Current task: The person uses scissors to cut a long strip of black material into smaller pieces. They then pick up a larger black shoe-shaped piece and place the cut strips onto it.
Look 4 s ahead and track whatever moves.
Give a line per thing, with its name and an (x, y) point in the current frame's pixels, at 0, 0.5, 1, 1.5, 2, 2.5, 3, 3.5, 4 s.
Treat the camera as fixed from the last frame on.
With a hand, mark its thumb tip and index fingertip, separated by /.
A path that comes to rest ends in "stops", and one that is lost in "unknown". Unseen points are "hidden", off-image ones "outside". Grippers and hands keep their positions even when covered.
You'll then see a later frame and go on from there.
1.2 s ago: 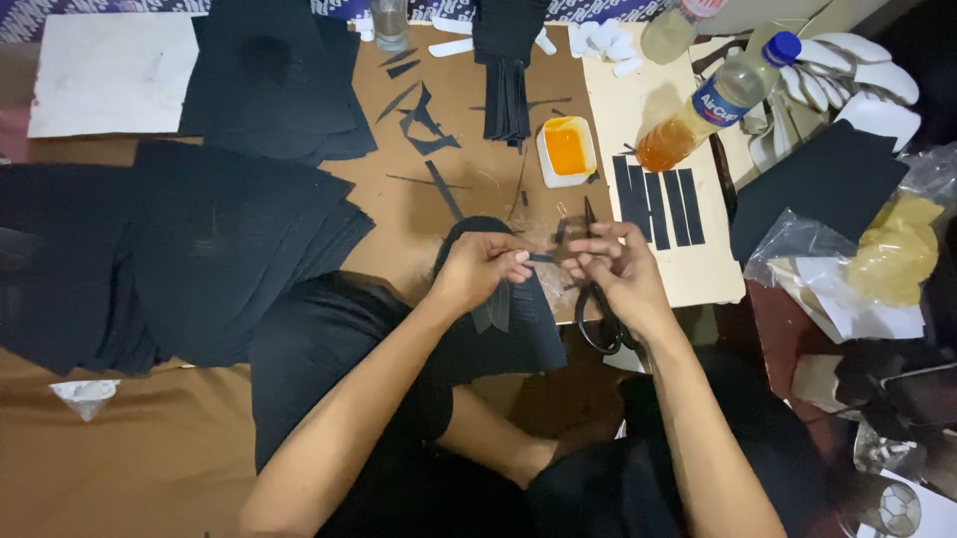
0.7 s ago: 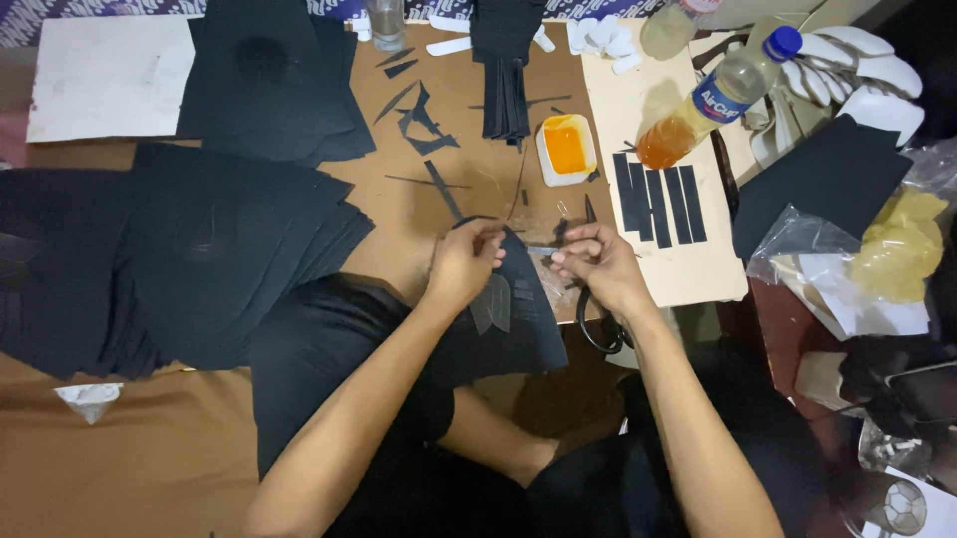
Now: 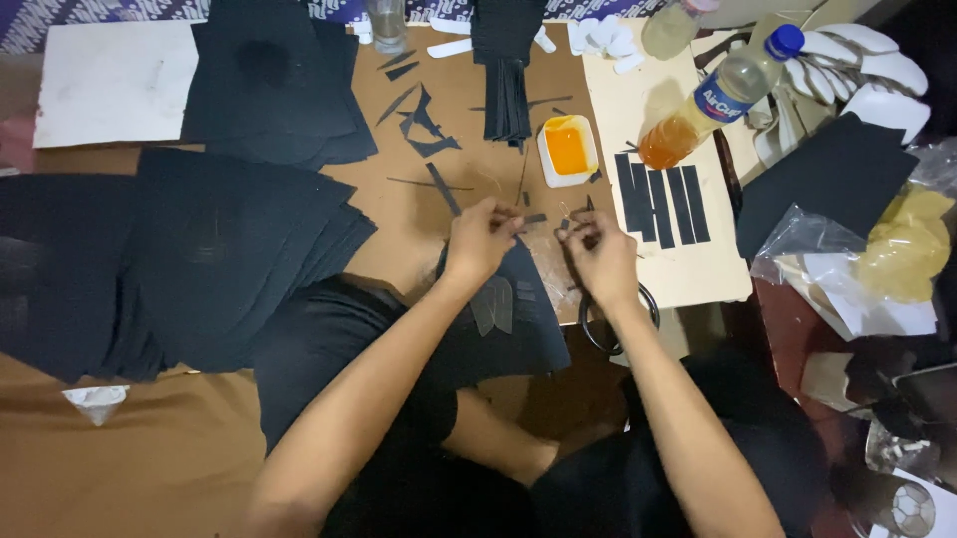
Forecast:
black shoe-shaped fabric piece: (501, 309) (501, 309) (501, 309) (501, 309) (495, 304) (483, 267) (473, 268) stops
short black strip: (564, 236) (554, 236) (543, 270) (541, 276) (556, 262) (547, 273) (515, 272) (507, 274) (508, 274)
left hand: (523, 222)/(518, 213) (506, 208)/(493, 210) (536, 267)/(532, 265) (529, 274)/(535, 269) (486, 281)/(447, 238) (462, 203)/(448, 196) (473, 296)/(481, 277) (459, 335)/(483, 283) (463, 342)/(485, 282)
right hand: (557, 236)/(568, 222) (562, 247)/(576, 220) (551, 288)/(557, 280) (567, 274)/(582, 246) (573, 266)/(597, 241) (566, 274)/(584, 251) (531, 273)/(550, 257) (522, 275)/(541, 267) (527, 275)/(543, 268)

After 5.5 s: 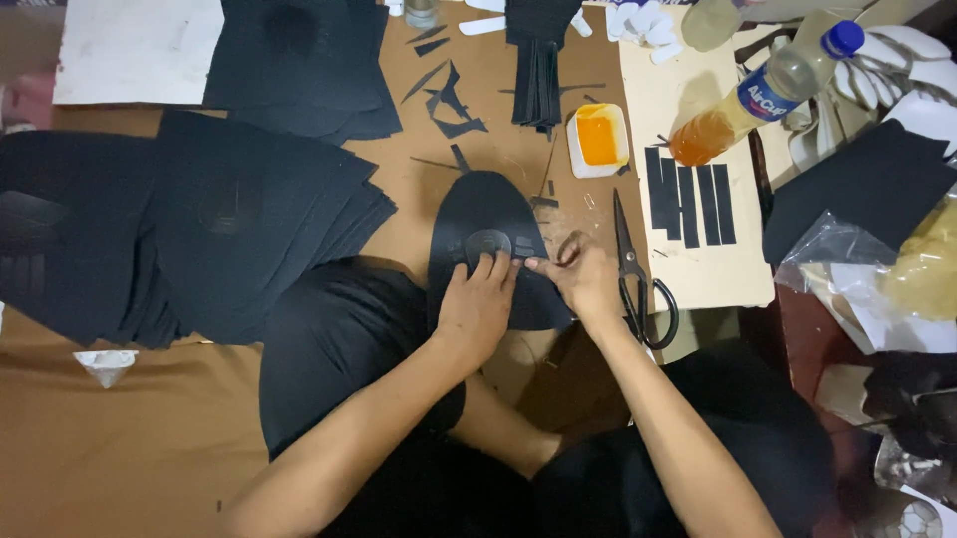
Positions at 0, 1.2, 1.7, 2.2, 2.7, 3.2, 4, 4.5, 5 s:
short black strip: (544, 202) (546, 201) (534, 274) stops
left hand: (495, 306)/(515, 265) (488, 315)/(504, 276) (481, 336)/(506, 287) (482, 337)/(507, 286) (476, 340)/(509, 285) (485, 335)/(517, 274) (499, 325)/(517, 276) (501, 316)/(519, 278) (510, 301)/(515, 263)
right hand: (529, 261)/(561, 263) (558, 216)/(564, 190) (548, 272)/(566, 252) (543, 275)/(562, 256) (545, 275)/(562, 256) (543, 275)/(559, 256) (548, 268)/(567, 261) (530, 271)/(561, 270) (561, 260)/(590, 256)

